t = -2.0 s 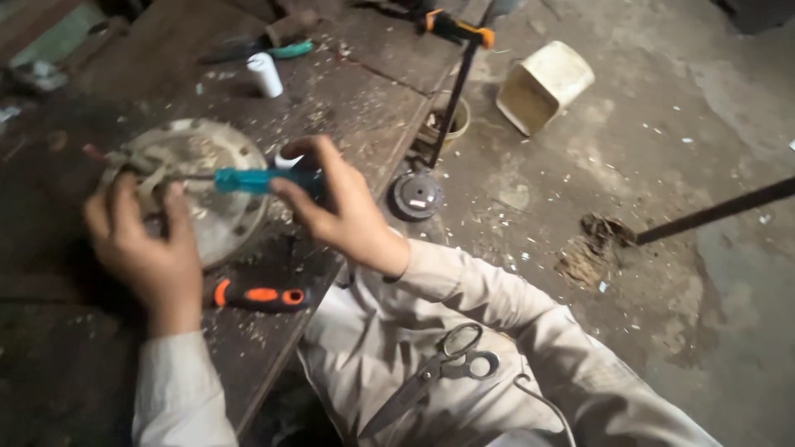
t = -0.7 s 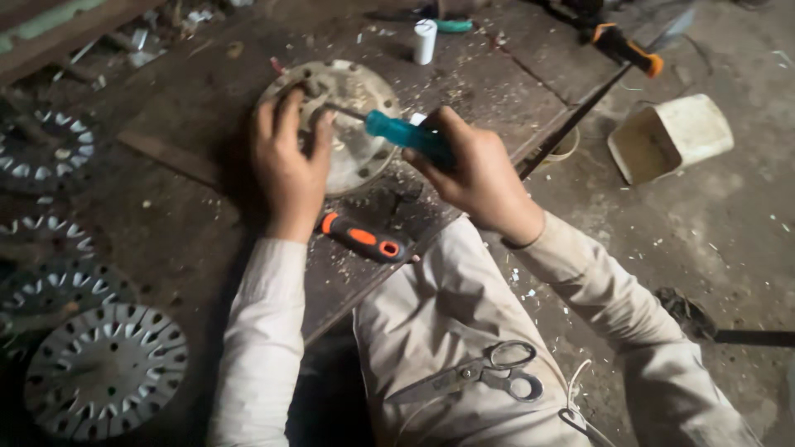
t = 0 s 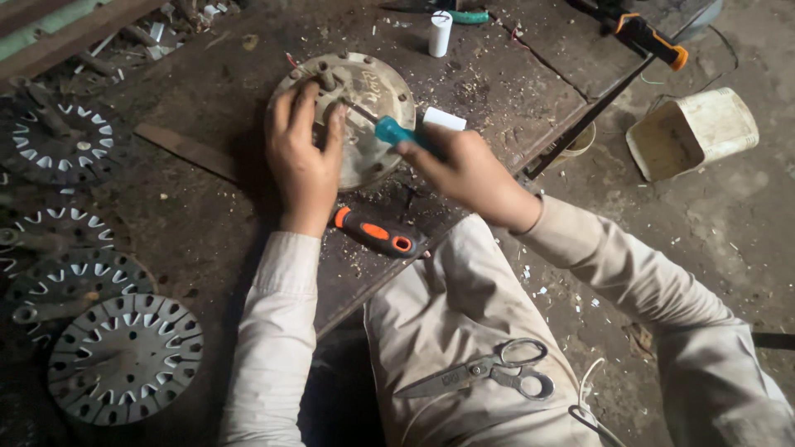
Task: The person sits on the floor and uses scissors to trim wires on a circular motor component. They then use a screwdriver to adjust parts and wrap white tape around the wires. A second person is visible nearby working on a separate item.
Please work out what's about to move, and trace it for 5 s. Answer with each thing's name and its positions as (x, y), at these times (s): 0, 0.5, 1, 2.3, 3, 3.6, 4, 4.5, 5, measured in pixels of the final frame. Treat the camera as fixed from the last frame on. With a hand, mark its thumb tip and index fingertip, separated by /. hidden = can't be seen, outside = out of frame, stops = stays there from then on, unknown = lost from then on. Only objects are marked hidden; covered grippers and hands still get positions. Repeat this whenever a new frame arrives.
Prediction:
right hand: (407, 145)/(413, 144) (398, 142)/(410, 137) (403, 149)/(408, 127) (399, 149)/(403, 122) (422, 115)/(414, 126) (397, 121)/(395, 130) (396, 125)/(397, 115) (396, 153)/(396, 120) (395, 152)/(396, 117)

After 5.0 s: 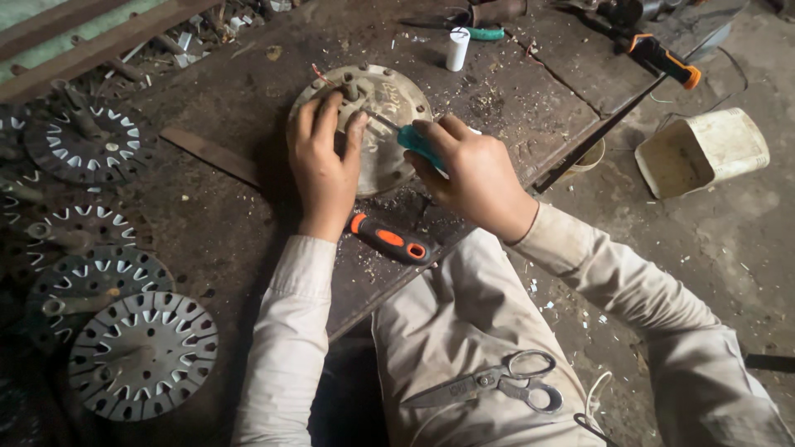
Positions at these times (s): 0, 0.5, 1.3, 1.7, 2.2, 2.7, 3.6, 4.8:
right hand: (414, 162)/(416, 128) (413, 160)/(419, 128) (418, 142)/(423, 136) (410, 161)/(425, 135) (416, 160)/(423, 124) (419, 161)/(417, 127) (420, 161)/(427, 131) (406, 156)/(413, 120)

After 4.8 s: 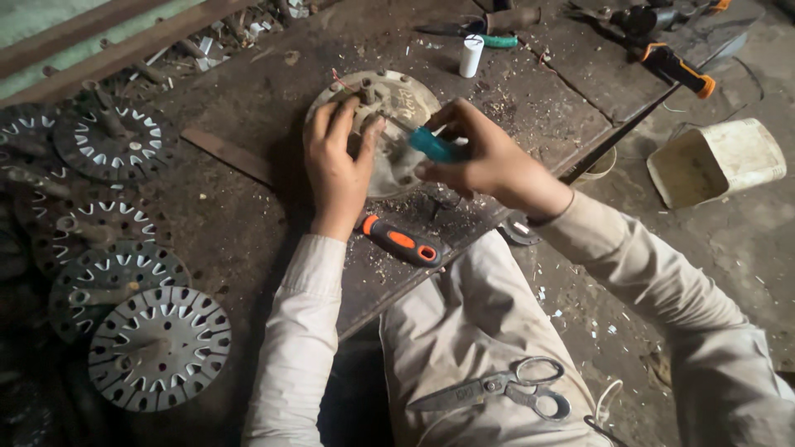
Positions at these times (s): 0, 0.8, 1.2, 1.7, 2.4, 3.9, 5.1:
teal-handled screwdriver: (427, 144) (428, 143) (428, 144) (426, 145) (420, 138) (425, 141) (449, 128)
right hand: (420, 159)/(428, 125) (428, 170)/(433, 138) (425, 168)/(433, 140) (422, 166)/(428, 138) (428, 143)/(430, 135) (426, 154)/(435, 137) (457, 138)/(459, 127)

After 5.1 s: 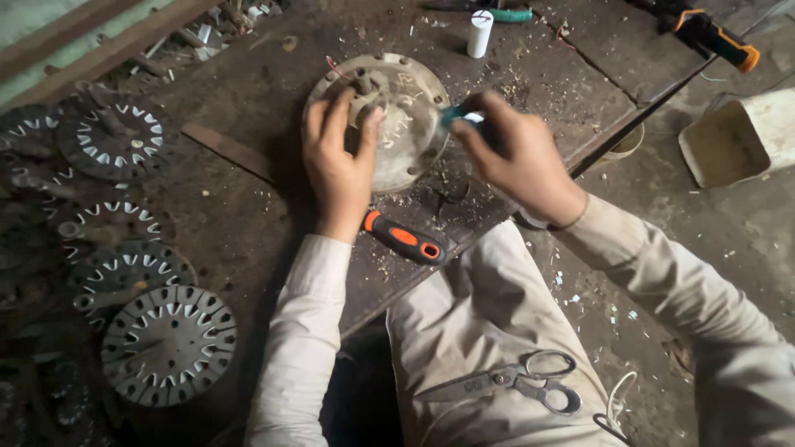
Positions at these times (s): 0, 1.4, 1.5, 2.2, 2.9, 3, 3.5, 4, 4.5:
teal-handled screwdriver: (452, 118) (521, 108) (521, 109) (522, 110) (537, 127) (539, 131) (529, 139) stops
white cylindrical capacitor: (479, 35) (479, 35) (479, 35) (479, 35) (479, 35) (479, 35) (482, 28) (475, 59) (411, 68)
left hand: (379, 114)/(352, 92) (357, 107)/(349, 115) (345, 107)/(335, 96) (359, 113)/(351, 95) (355, 112)/(349, 92) (356, 116)/(349, 95) (399, 130)/(392, 114) (384, 118)/(373, 113) (375, 116)/(346, 87)
right hand: (460, 129)/(463, 117) (520, 104)/(535, 89) (522, 103)/(534, 87) (523, 103)/(537, 89) (522, 104)/(539, 90) (524, 99)/(540, 86) (458, 33)/outside (460, 69)/(482, 34) (426, 81)/(436, 53)

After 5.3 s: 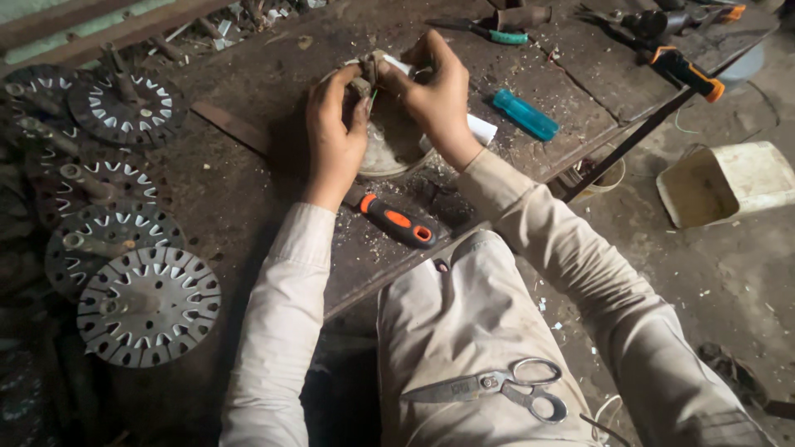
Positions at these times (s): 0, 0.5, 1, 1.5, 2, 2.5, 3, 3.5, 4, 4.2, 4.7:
white cylindrical capacitor: (395, 66) (390, 73) (394, 76) (390, 69) (390, 69) (390, 69) (390, 69) (390, 69) (390, 73) (392, 61) (485, 76)
left hand: (364, 102)/(353, 68) (365, 101)/(354, 70) (366, 102)/(356, 70) (351, 111)/(359, 85) (405, 126)/(405, 104) (406, 116)/(404, 107) (371, 94)/(349, 61) (362, 97)/(351, 66) (353, 98)/(352, 63) (354, 96)/(353, 60) (353, 95)/(347, 65)
right hand: (384, 63)/(411, 61) (405, 79)/(408, 67) (419, 96)/(424, 80) (426, 126)/(417, 112) (427, 119)/(426, 112) (410, 128)/(415, 119) (443, 109)/(452, 91) (385, 37)/(373, 23) (357, 48)/(370, 52) (370, 25)/(378, 33) (465, 71)/(489, 61)

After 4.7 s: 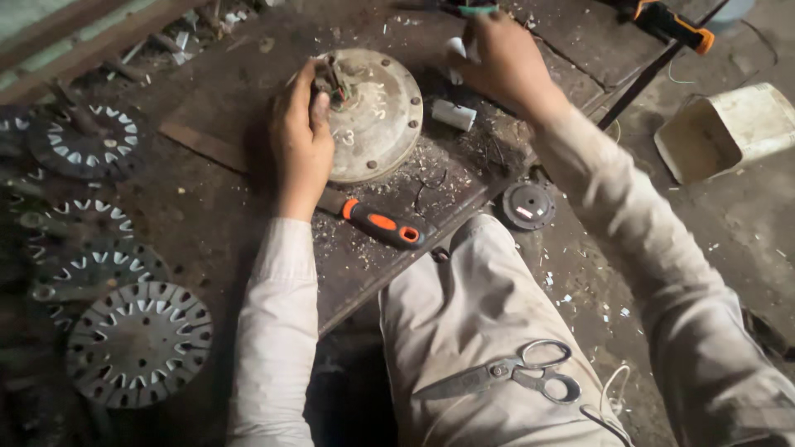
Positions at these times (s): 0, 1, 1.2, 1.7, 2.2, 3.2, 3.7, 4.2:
white cylindrical capacitor: (457, 57) (449, 79) stops
white cylindrical capacitor: (453, 115) (365, 72) (352, 61) (355, 65) stops
left hand: (322, 95)/(311, 64) (328, 96)/(315, 64) (329, 94)/(313, 65) (329, 94)/(315, 62) (317, 108)/(316, 91) (346, 126)/(340, 119) (347, 125)/(340, 118) (339, 124)/(334, 103)
right hand: (437, 53)/(462, 39) (365, 81)/(382, 73) (347, 77)/(374, 67) (372, 76)/(384, 91) (389, 136)/(366, 109) (375, 114)/(378, 91) (372, 116)/(377, 100) (370, 120)/(381, 104)

